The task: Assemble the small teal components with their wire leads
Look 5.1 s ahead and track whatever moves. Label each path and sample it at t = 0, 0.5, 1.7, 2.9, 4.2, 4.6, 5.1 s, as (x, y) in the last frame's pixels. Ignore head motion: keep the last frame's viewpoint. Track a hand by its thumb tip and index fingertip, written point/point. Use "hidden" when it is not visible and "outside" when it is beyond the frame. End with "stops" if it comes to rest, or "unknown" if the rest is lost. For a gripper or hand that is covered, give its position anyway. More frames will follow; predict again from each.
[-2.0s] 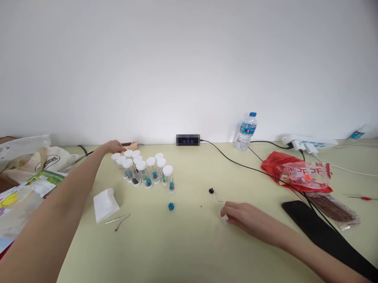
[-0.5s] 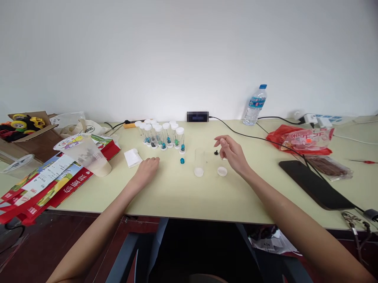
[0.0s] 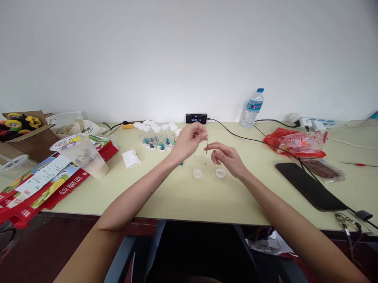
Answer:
teal ball base: (181, 164) (181, 164) (181, 164) (194, 159) (199, 168) stops
bent dark wire: (207, 146) (219, 150) (210, 150) (209, 152) (201, 160) stops
left hand: (206, 134)/(206, 136) (186, 144)/(186, 146) (184, 152)/(185, 152) (197, 163)/(196, 155) (202, 172)/(201, 169) stops
right hand: (217, 148)/(208, 151) (221, 143)/(218, 143) (208, 155)/(207, 157) (213, 149)/(213, 151) (203, 159)/(202, 161) (203, 159)/(202, 162) (213, 149)/(209, 150)

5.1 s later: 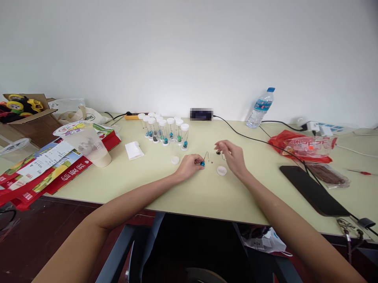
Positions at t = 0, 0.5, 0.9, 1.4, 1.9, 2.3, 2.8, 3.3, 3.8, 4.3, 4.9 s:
thin toothpick: hidden hidden hidden (223, 151) (214, 156) (211, 159) stops
left hand: (205, 167)/(205, 164) (200, 162)/(202, 159) (198, 165)/(198, 158) (209, 167)/(210, 164) (209, 169)/(206, 168) (209, 169)/(207, 167) (209, 169)/(207, 167) (210, 168)/(208, 163) stops
right hand: (220, 146)/(215, 147) (228, 157)/(228, 160) (238, 163)/(235, 165) (226, 153)/(225, 155) (218, 155)/(217, 159) (217, 156)/(215, 161) (216, 157)/(215, 162) (217, 157)/(215, 162) (216, 157)/(215, 162) (216, 157)/(215, 162) (218, 159)/(218, 164)

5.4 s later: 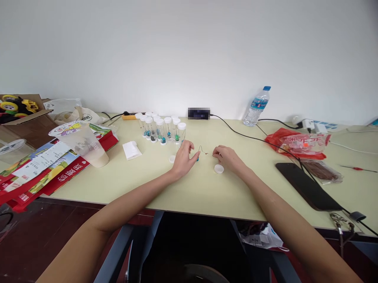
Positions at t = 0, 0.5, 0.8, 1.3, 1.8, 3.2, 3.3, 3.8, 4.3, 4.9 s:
left hand: (199, 152)/(194, 150) (200, 163)/(198, 157) (201, 158)/(198, 155) (201, 155)/(201, 152) (202, 156)/(199, 152) (202, 155)/(203, 154) (202, 155)/(203, 154) (202, 155)/(204, 154) (202, 154)/(204, 155) (200, 153)/(202, 155)
right hand: (217, 154)/(216, 158) (217, 148)/(217, 151) (215, 148)/(215, 151) (208, 154)/(209, 156) (208, 155)/(208, 158) (218, 156)/(213, 160) (219, 156)/(213, 160) (210, 156)/(207, 160) (208, 156)/(207, 158) (211, 154)/(205, 154)

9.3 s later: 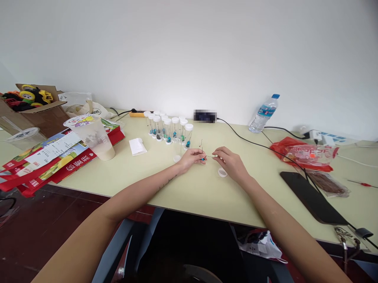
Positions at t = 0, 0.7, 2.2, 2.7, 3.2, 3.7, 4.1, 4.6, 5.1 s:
right hand: (216, 157)/(212, 156) (214, 159)/(209, 156) (215, 158)/(211, 158) (216, 157)/(210, 156) (216, 157)/(212, 157) (215, 158)/(211, 156) (215, 158)/(210, 157) (217, 157)/(214, 159) (216, 155)/(220, 162)

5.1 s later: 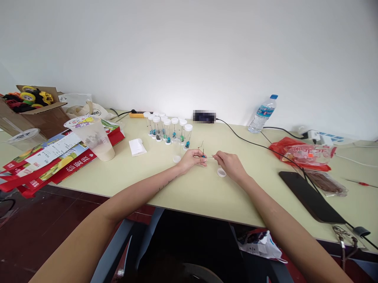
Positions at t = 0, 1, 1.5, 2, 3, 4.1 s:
right hand: (215, 155)/(219, 162) (214, 157)/(217, 163) (217, 159)/(212, 160) (216, 159)/(210, 159) (215, 158)/(211, 158) (216, 157)/(213, 159)

